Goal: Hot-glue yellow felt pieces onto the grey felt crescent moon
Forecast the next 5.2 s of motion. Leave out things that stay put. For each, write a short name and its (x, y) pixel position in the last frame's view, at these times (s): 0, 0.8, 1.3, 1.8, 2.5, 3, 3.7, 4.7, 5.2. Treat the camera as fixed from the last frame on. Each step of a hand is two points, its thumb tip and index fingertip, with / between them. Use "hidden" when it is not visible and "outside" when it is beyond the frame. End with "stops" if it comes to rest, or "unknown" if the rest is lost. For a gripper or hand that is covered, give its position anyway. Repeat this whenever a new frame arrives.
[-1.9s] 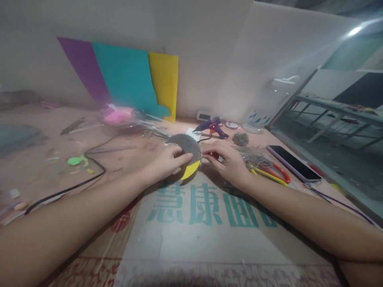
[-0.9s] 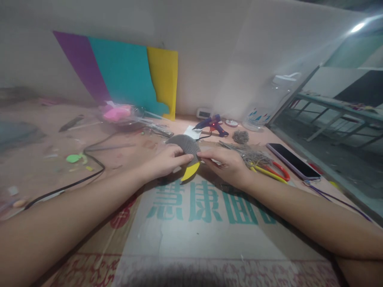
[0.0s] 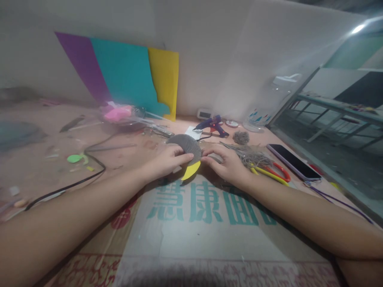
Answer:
grey crescent moon with yellow tip: (192, 150) (191, 146) (187, 147) (188, 147) (188, 143) (189, 143) (181, 137) stops
blue hot glue gun: (210, 124) (210, 124) (210, 124) (210, 124) (211, 124) (224, 117) (222, 149) (225, 153) (223, 153)
left hand: (193, 156)/(185, 165) (195, 151)/(187, 159) (192, 147)/(189, 154) (193, 147)/(190, 151) (191, 145)/(185, 151) (190, 146)/(186, 151) (187, 142)/(186, 147) (183, 138)/(180, 144) (183, 139)/(180, 146)
right hand: (202, 158)/(203, 158) (200, 158)/(204, 163) (207, 159)/(210, 164) unknown

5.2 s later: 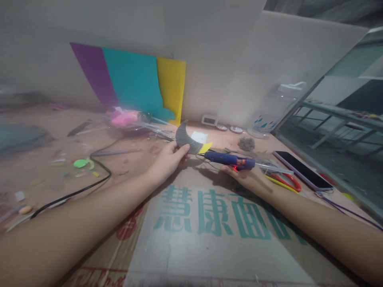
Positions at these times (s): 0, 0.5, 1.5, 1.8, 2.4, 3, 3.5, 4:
grey crescent moon with yellow tip: (188, 143) (188, 143) (187, 143) (187, 143) (187, 143) (189, 144) (192, 150) (192, 149)
blue hot glue gun: (232, 161) (231, 162) (232, 160) (233, 158) (234, 155) (236, 153) (260, 120) (219, 123)
right hand: (219, 166)/(221, 165) (219, 165)/(222, 161) (220, 162)/(221, 158) (220, 161)/(223, 156) (222, 159)/(224, 156) (223, 155)/(226, 157) (249, 127)/(243, 131) (217, 131)/(218, 132)

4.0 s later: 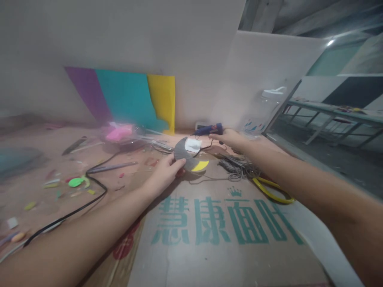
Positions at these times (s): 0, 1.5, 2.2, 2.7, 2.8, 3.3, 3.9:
grey crescent moon with yellow tip: (186, 158) (185, 158) (188, 161) (193, 168) (192, 168) (187, 160) (195, 177)
blue hot glue gun: (211, 130) (206, 138) stops
left hand: (187, 160)/(184, 165) (189, 162)/(186, 167) (187, 164)/(185, 169) (190, 170)/(185, 176) (190, 169)/(185, 176) (188, 160)/(184, 170) (195, 166)/(192, 154)
right hand: (209, 138)/(211, 139) (200, 174)/(195, 176) (208, 160)/(207, 162) (206, 164)/(205, 166) (205, 166)/(203, 168) (205, 172)/(203, 169) (209, 156)/(208, 158)

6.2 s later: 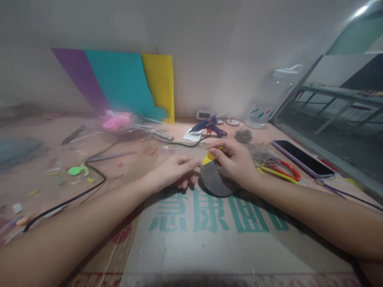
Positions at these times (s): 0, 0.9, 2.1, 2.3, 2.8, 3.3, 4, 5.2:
grey crescent moon with yellow tip: (211, 177) (204, 175) (203, 177) (204, 175) (207, 176) (206, 173) (193, 148) (182, 141)
left hand: (205, 163)/(202, 171) (200, 165)/(198, 162) (199, 165)/(196, 167) (199, 164)/(196, 161) (201, 162)/(201, 173) (197, 159)/(198, 162) (186, 143)/(182, 141) (187, 146)/(186, 152)
right hand: (210, 149)/(207, 150) (209, 151)/(211, 156) (207, 152)/(210, 157) (208, 150)/(210, 156) (207, 155)/(208, 160) (209, 149)/(211, 154) (208, 159)/(210, 164) (206, 151)/(207, 154)

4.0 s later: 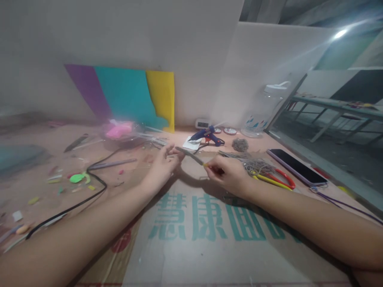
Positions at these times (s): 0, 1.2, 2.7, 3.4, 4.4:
grey crescent moon with yellow tip: (191, 156) (182, 150) stops
blue hot glue gun: (205, 134) (205, 134) (206, 135) (214, 129) (222, 128)
left hand: (186, 152)/(181, 150) (186, 155)/(186, 161) (184, 156)/(183, 160) stops
right hand: (206, 167)/(208, 172) (204, 159)/(205, 163) (208, 144)/(209, 138) (213, 139)/(210, 138) (215, 139)/(213, 139)

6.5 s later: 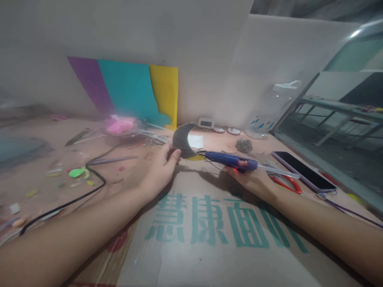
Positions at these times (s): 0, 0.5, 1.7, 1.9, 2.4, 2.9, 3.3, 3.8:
blue hot glue gun: (233, 162) (233, 162) (233, 162) (233, 161) (234, 156) (243, 128) (214, 127) (211, 133)
right hand: (225, 166)/(227, 168) (225, 166)/(228, 167) (223, 164)/(225, 163) (224, 164)/(224, 163) (225, 160)/(226, 161) (240, 133)/(232, 142) (213, 133)/(214, 135) (219, 136)/(222, 139)

